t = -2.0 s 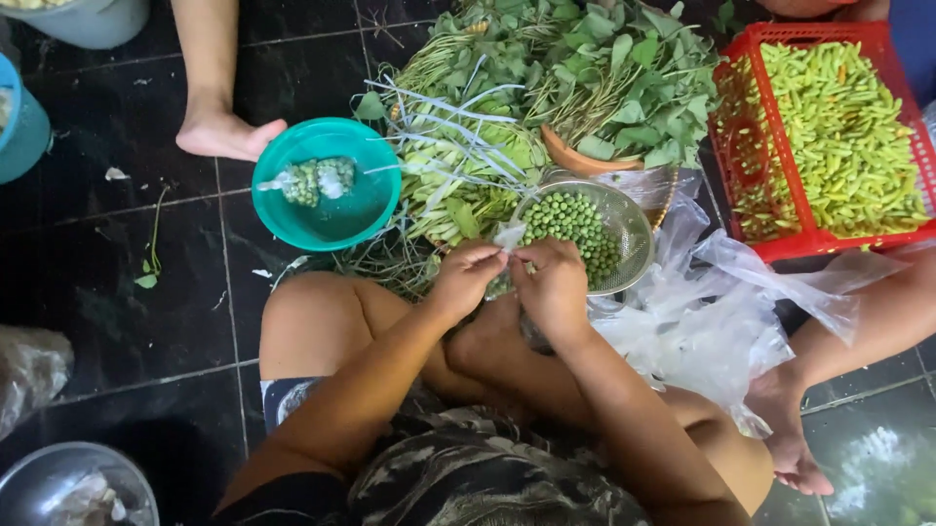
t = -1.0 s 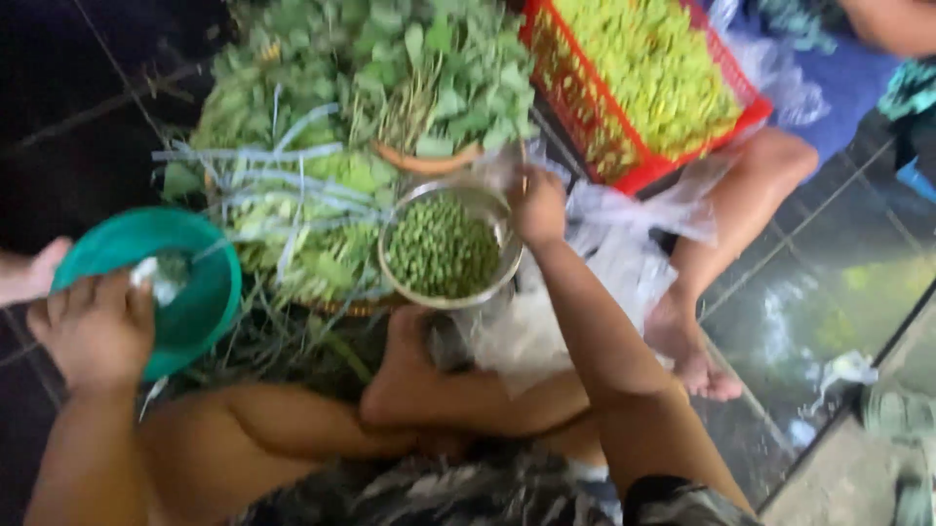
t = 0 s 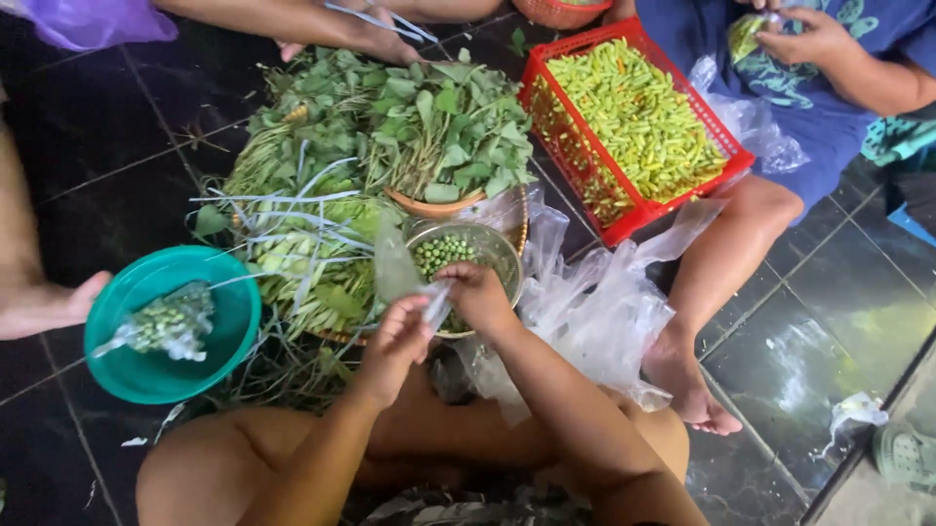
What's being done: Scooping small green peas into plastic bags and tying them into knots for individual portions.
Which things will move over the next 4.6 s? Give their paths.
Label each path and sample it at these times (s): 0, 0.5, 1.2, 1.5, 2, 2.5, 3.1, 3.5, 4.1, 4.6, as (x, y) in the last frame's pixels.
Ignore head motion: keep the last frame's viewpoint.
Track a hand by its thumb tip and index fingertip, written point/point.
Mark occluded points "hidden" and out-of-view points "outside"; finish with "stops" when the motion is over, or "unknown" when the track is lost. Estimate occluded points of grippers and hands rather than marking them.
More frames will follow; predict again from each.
small clear plastic pea bag: (402, 275) (364, 285) (395, 291) (374, 312) (372, 340) (408, 277) (449, 269) (451, 270) (442, 290) (440, 283)
left hand: (428, 327)/(424, 302) (401, 322)/(399, 319) (381, 313)/(382, 311) (398, 325)/(398, 319) (383, 351)/(365, 297) (426, 286)/(392, 234) (468, 284)/(443, 231) (473, 288)/(439, 223) (458, 308)/(427, 244) (453, 300)/(422, 239)
right hand: (448, 286)/(439, 278) (434, 293)/(432, 294) (418, 320)/(416, 307) (407, 338)/(410, 326) (430, 273)/(425, 255) (435, 312)/(431, 296) (442, 233)/(448, 213) (461, 250)/(450, 241) (464, 340)/(456, 315) (464, 266)/(456, 254)

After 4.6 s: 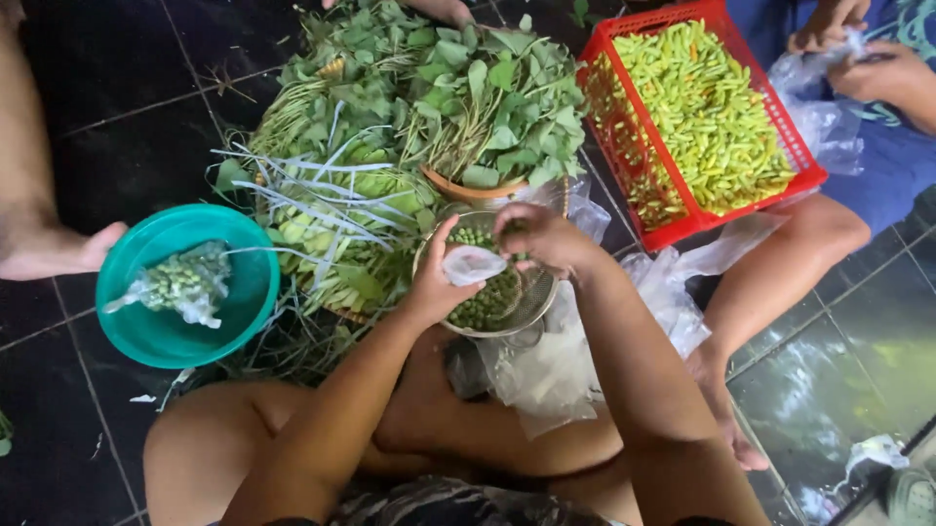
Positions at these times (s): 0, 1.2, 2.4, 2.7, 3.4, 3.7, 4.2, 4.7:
small clear plastic pea bag: (472, 266) (463, 254) (469, 263) (475, 253) (452, 278) (433, 341) (416, 287) (433, 310)
left hand: (484, 285)/(458, 218) (474, 275)/(442, 207) (460, 265)/(446, 229) (456, 256)/(456, 230) (454, 293)/(458, 278) (455, 341)/(439, 337) (409, 255)/(435, 247) (416, 292)/(424, 282)
right hand: (500, 251)/(492, 237) (492, 299)/(485, 291) (470, 263)/(469, 235) (497, 248)/(489, 216) (596, 198)/(587, 167) (489, 318)/(501, 327) (443, 364)/(421, 375) (429, 310)/(437, 284)

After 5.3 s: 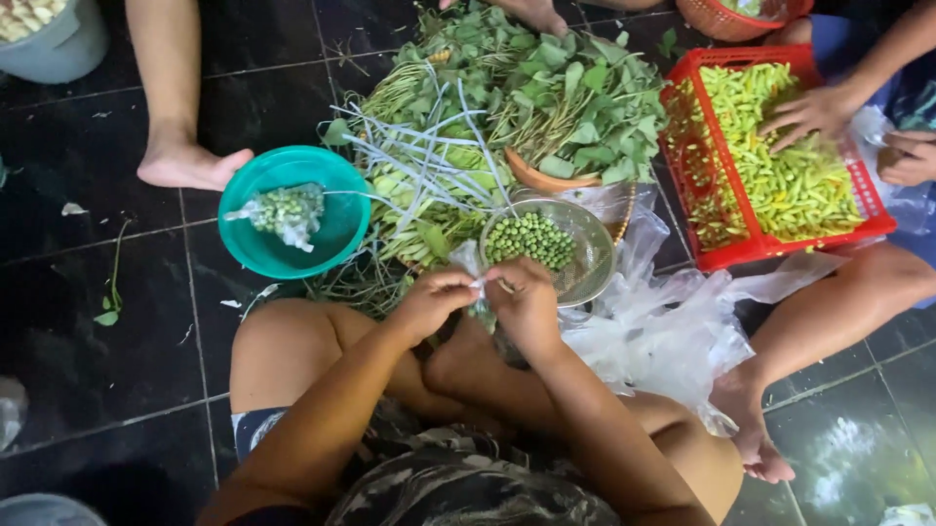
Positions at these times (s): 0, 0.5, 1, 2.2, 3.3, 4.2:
small clear plastic pea bag: (480, 285) (461, 284) (407, 282) (278, 233) stops
small clear plastic pea bag: hidden hidden hidden (551, 223) (438, 249) (453, 249)
left hand: (477, 290)/(478, 281) (450, 277)/(450, 265) (402, 281)/(402, 269) (529, 219)/(535, 206) (466, 279)/(474, 274) (485, 301)/(472, 290)
right hand: (488, 281)/(485, 276) (450, 292)/(456, 298) (424, 264)/(430, 265) (560, 261)/(565, 232) (494, 287)/(495, 274) (509, 277)/(499, 276)

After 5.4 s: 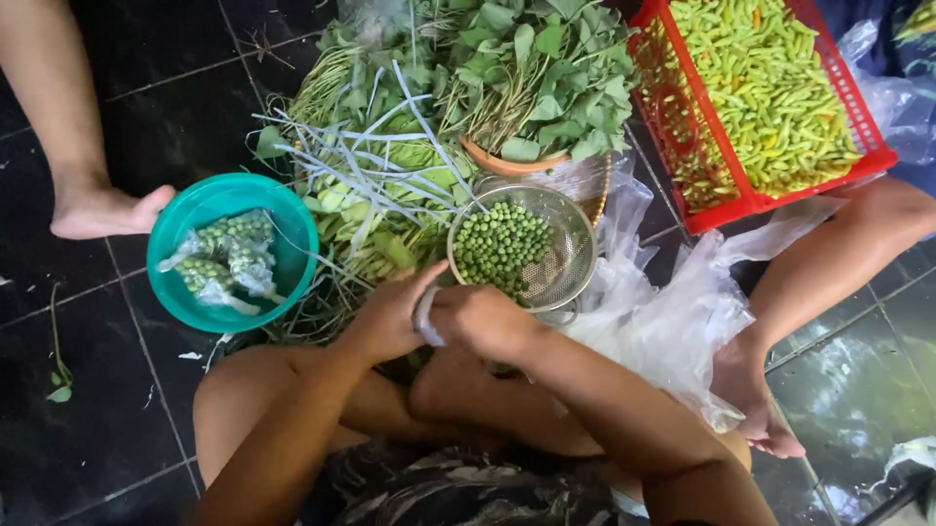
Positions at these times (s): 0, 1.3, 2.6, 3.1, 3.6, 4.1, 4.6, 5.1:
small clear plastic pea bag: (429, 316) (513, 236) (473, 239) (496, 242) (513, 243) (502, 237) (493, 280) (465, 263)
left hand: (435, 331)/(440, 266) (528, 261)/(516, 231) (498, 260)/(473, 198) (526, 252)/(497, 178) (526, 264)/(497, 184) (518, 271)/(493, 201) (491, 264)/(488, 271) (468, 265)/(456, 269)
right hand: (434, 329)/(440, 328) (513, 199)/(519, 175) (514, 268)/(509, 261) (500, 243)/(491, 226) (529, 226)/(516, 230) (529, 220)/(519, 207) (520, 247)/(515, 242) (499, 268)/(488, 231)

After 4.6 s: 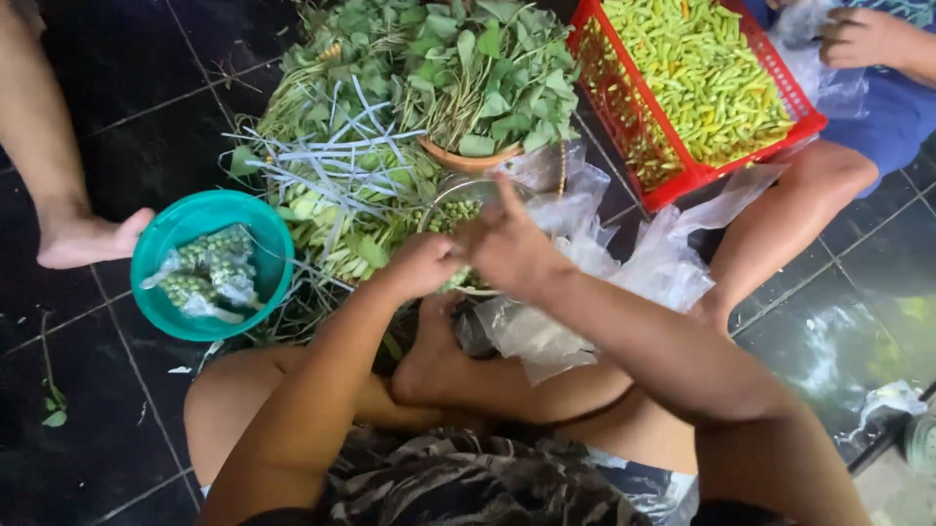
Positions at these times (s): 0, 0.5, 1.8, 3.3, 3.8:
small clear plastic pea bag: (459, 266) (432, 252) (426, 249) (372, 357) (353, 329)
left hand: (458, 253)/(458, 260) (436, 254)/(426, 260) (427, 278)/(422, 265) (372, 327)/(367, 345) (352, 346)/(349, 326)
right hand: (479, 230)/(474, 226) (464, 255)/(449, 219) (434, 272)/(431, 263) (367, 324)/(365, 321) (362, 287)/(358, 284)

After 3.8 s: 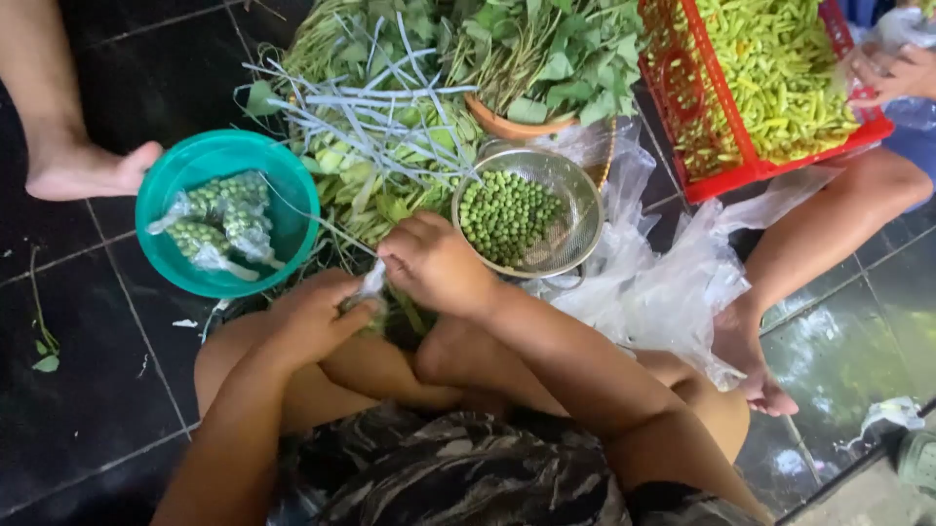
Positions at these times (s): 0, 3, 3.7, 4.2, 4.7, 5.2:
small clear plastic pea bag: (369, 297) (266, 236) stops
small clear plastic pea bag: hidden (614, 175) (421, 221) (427, 259) (431, 275) (404, 279)
left hand: (366, 314)/(363, 292) (425, 278)/(402, 230) (424, 242)/(432, 250) (432, 294)/(426, 279) (404, 287)/(405, 301) (403, 271)/(406, 267)
right hand: (387, 254)/(382, 250) (614, 203)/(613, 204) (471, 304)/(473, 270) (461, 281)/(463, 265) (450, 308)/(453, 306) (418, 298)/(403, 286)

